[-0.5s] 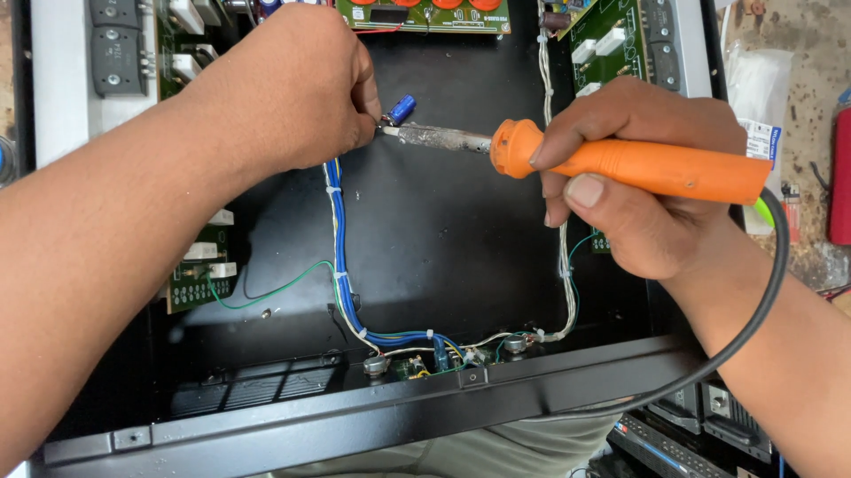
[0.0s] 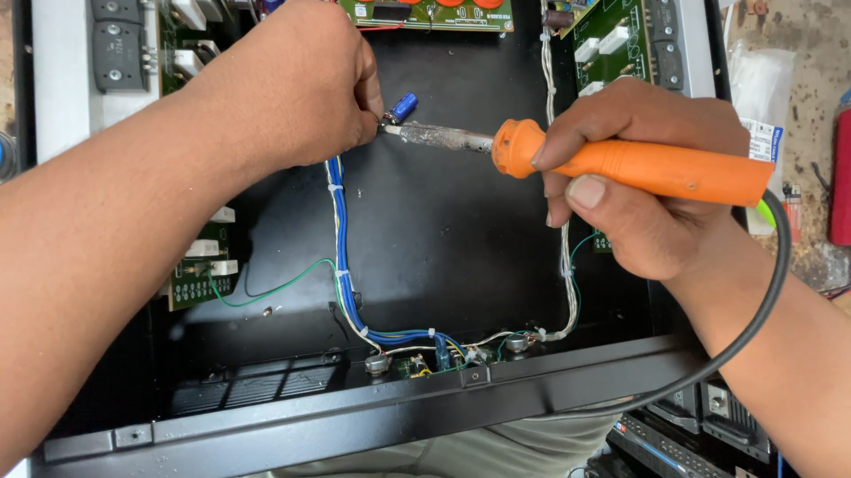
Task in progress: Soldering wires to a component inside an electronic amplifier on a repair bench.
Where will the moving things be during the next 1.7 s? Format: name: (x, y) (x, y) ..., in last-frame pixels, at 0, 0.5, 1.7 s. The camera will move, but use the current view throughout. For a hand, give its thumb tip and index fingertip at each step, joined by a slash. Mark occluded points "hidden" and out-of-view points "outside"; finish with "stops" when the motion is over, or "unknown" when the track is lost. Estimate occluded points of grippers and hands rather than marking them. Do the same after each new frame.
orange-handled soldering iron: (588, 158) (600, 157) (719, 113)
right hand: (573, 177)/(541, 155) (592, 177)/(559, 145) (720, 135)/(695, 87)

